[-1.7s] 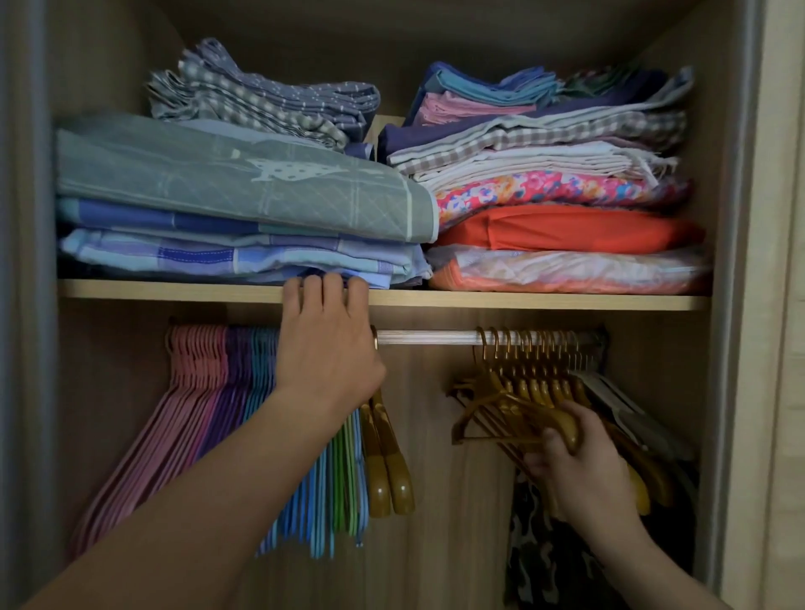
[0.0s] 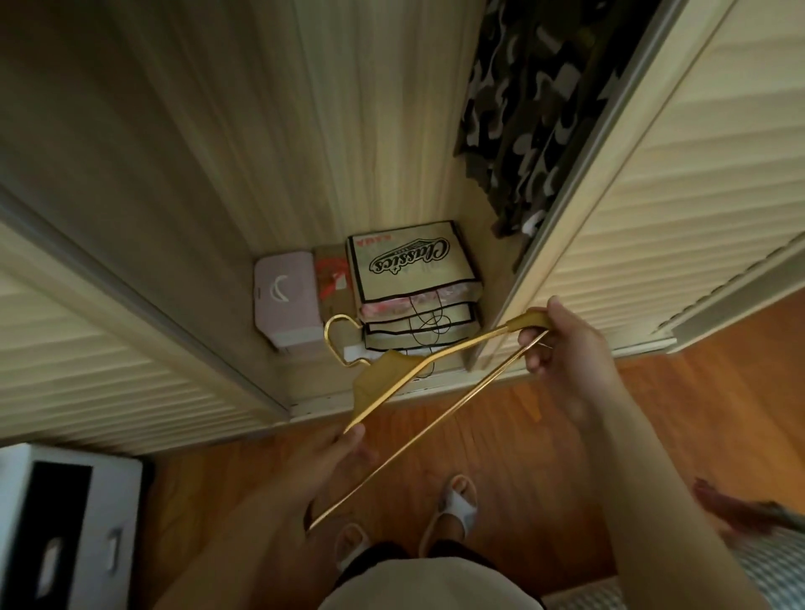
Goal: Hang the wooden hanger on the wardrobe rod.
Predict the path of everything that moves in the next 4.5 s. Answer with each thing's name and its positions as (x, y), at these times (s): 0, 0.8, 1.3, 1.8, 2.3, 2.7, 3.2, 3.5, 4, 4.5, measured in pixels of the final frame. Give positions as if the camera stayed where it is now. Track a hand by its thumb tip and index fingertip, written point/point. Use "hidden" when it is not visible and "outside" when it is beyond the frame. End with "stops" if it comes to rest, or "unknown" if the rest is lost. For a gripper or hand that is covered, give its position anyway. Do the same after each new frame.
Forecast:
wooden hanger with gold hook: (409, 375) (351, 374) (416, 23) outside outside outside outside stops
left hand: (361, 426)/(372, 452) (390, 370)/(388, 375) outside unknown
right hand: (551, 300)/(526, 318) (399, 414)/(402, 410) (462, 109)/(459, 137) outside outside outside outside (520, 7)/outside outside outside

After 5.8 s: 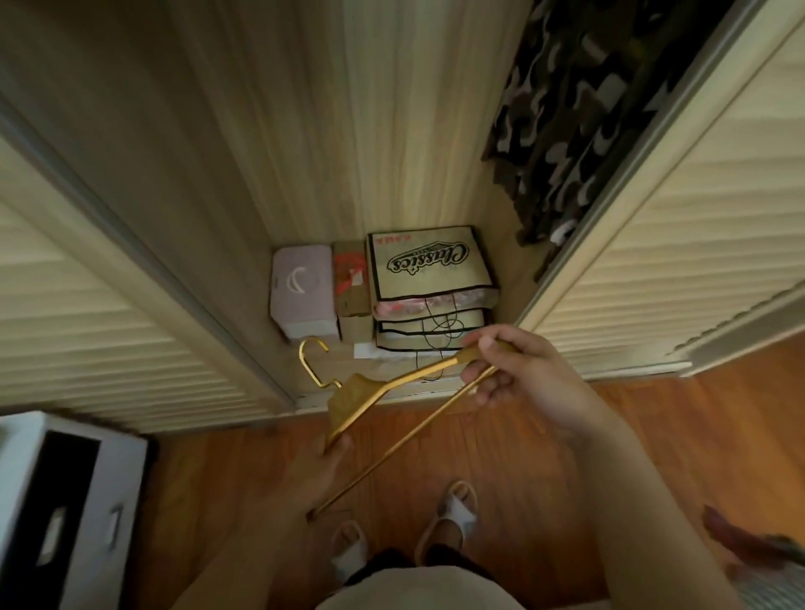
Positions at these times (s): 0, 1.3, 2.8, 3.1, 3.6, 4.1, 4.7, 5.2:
wooden hanger with gold hook: (377, 394) (478, 120) outside outside stops
wooden hanger with gold hook: hidden outside outside outside outside outside outside (439, 308)
left hand: (356, 422)/(346, 441) (340, 104)/(371, 50) unknown
right hand: (480, 340)/(464, 344) (508, 216)/(510, 245) outside outside outside outside outside (531, 283)/(524, 278)

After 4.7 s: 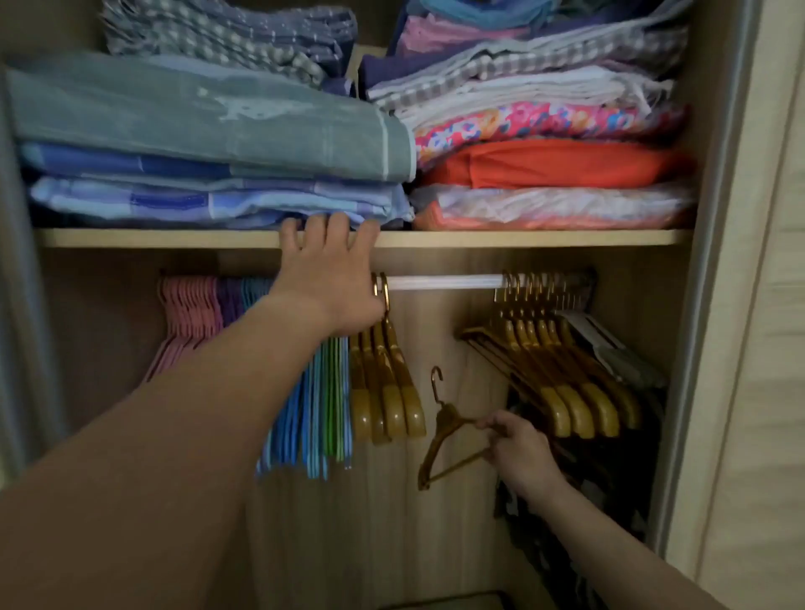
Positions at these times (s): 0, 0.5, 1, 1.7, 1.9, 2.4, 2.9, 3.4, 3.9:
wooden hanger with gold hook: (453, 428) outside outside outside outside (479, 410) (446, 349) (416, 379) (421, 401)
left hand: (382, 296)/(374, 219) outside outside outside outside (353, 302)/(354, 232) (361, 314)/(365, 237) (366, 313)/(363, 235) (395, 307)/(401, 224)
right hand: (496, 429)/(473, 421) outside outside outside outside (516, 476)/(515, 495) (458, 382)/(465, 394) (418, 391)/(423, 408) (535, 496)/(532, 408)

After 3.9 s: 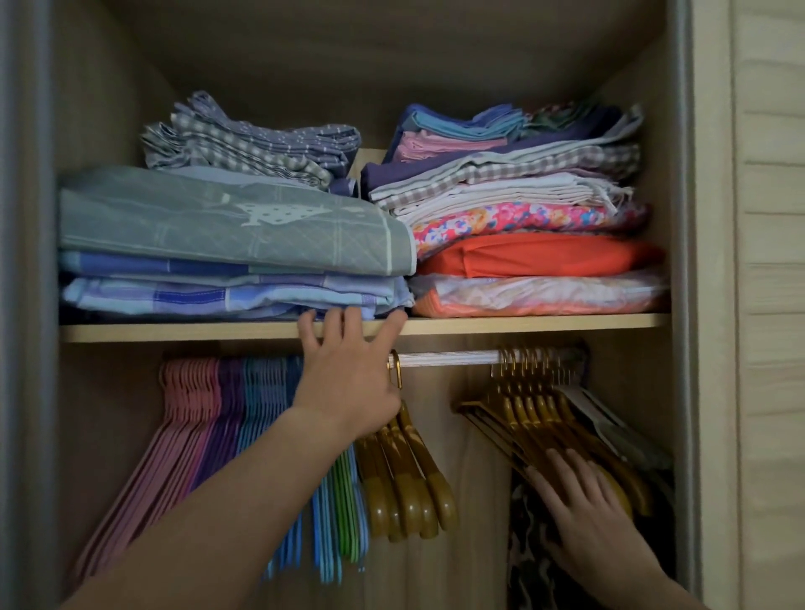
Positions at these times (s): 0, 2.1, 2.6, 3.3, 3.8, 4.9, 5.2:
wooden hanger with gold hook: (518, 434) outside outside outside (492, 471) (430, 450) (438, 472)
left hand: (396, 378)/(401, 299) outside outside outside (360, 381)/(359, 315) (359, 385)/(360, 309) (361, 385)/(373, 308)
right hand: (546, 575)/(534, 475) outside outside outside (531, 520)/(532, 513) (435, 466)/(435, 463) (516, 534)/(517, 504)

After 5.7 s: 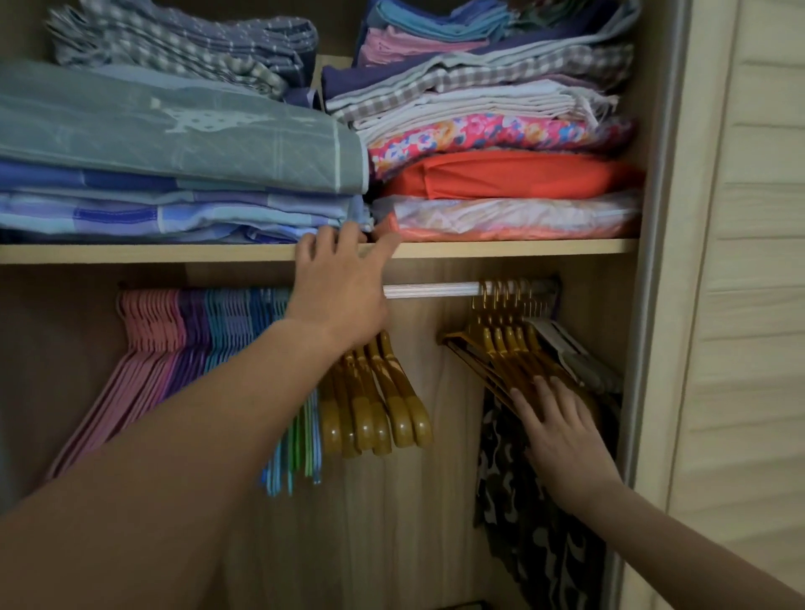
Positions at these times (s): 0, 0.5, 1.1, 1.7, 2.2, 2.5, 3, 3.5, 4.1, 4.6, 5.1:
wooden hanger with gold hook: (501, 365) (504, 360) (494, 338) outside outside outside outside outside (487, 414) (444, 335) (415, 363)
left hand: (381, 284)/(394, 226) (387, 292)/(392, 229) (390, 302)/(392, 232) outside outside outside outside outside (345, 282)/(344, 216) (348, 298)/(348, 235) (346, 296)/(349, 232)
right hand: (530, 451)/(519, 381) (542, 440)/(526, 370) (511, 341)/(503, 326) outside outside outside outside outside (510, 457)/(510, 473) (459, 365)/(464, 375) (422, 388)/(422, 398)

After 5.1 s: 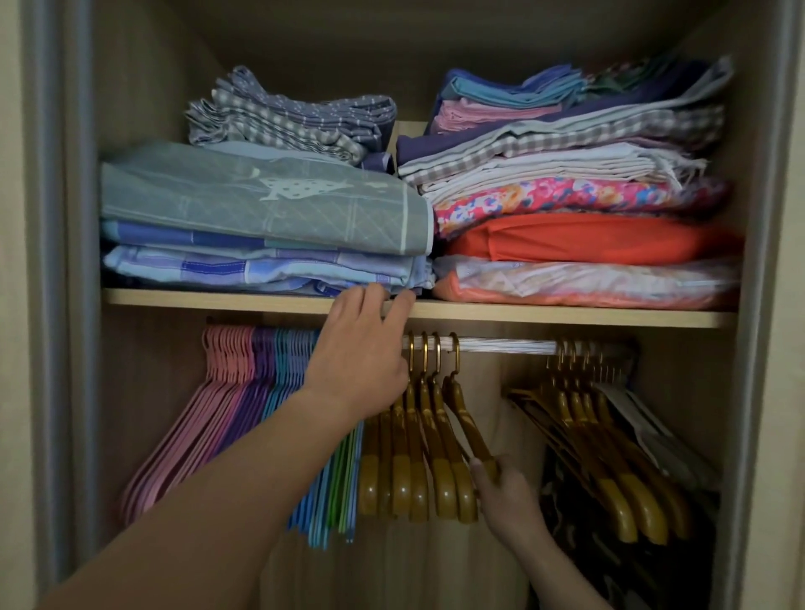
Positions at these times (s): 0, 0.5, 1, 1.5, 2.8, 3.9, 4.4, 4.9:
wooden hanger with gold hook: (401, 453) (401, 453) (421, 418) (423, 431) (419, 437) (420, 428) (416, 413) (411, 447)
wooden hanger with gold hook: (418, 453) (418, 453) (433, 438) (440, 448) (449, 451) (458, 430) (437, 417) (436, 446)
wooden hanger with gold hook: (436, 453) (436, 453) (449, 446) (458, 448) (492, 454) (492, 454) (492, 454) (472, 437)
wooden hanger with gold hook: (454, 453) (442, 446) (465, 444) (476, 447) (504, 456) (504, 456) (504, 456) (483, 432)
wooden hanger with gold hook: (467, 425) (460, 440) (482, 437) (494, 436) (519, 454) (519, 454) (519, 454) (500, 432)
wooden hanger with gold hook: (385, 453) (385, 453) (407, 414) (408, 415) (417, 447) (449, 461) stops
wooden hanger with gold hook: (585, 453) (585, 453) (585, 453) (585, 453) (585, 453) (585, 453) (559, 423) (558, 421)
left hand: (400, 353)/(408, 290) (408, 511)/(426, 435) (417, 482)/(437, 422) (410, 490)/(426, 428) (422, 538)/(438, 475) (451, 490)/(477, 437) (478, 514)/(486, 428) (511, 508)/(518, 445)
right hand: (472, 453)/(472, 464) (425, 472)/(441, 453) (457, 482)/(466, 464) (463, 484)/(472, 461) (613, 528)/(589, 457) (615, 525)/(584, 462) (603, 514)/(581, 446) (600, 507)/(583, 446)

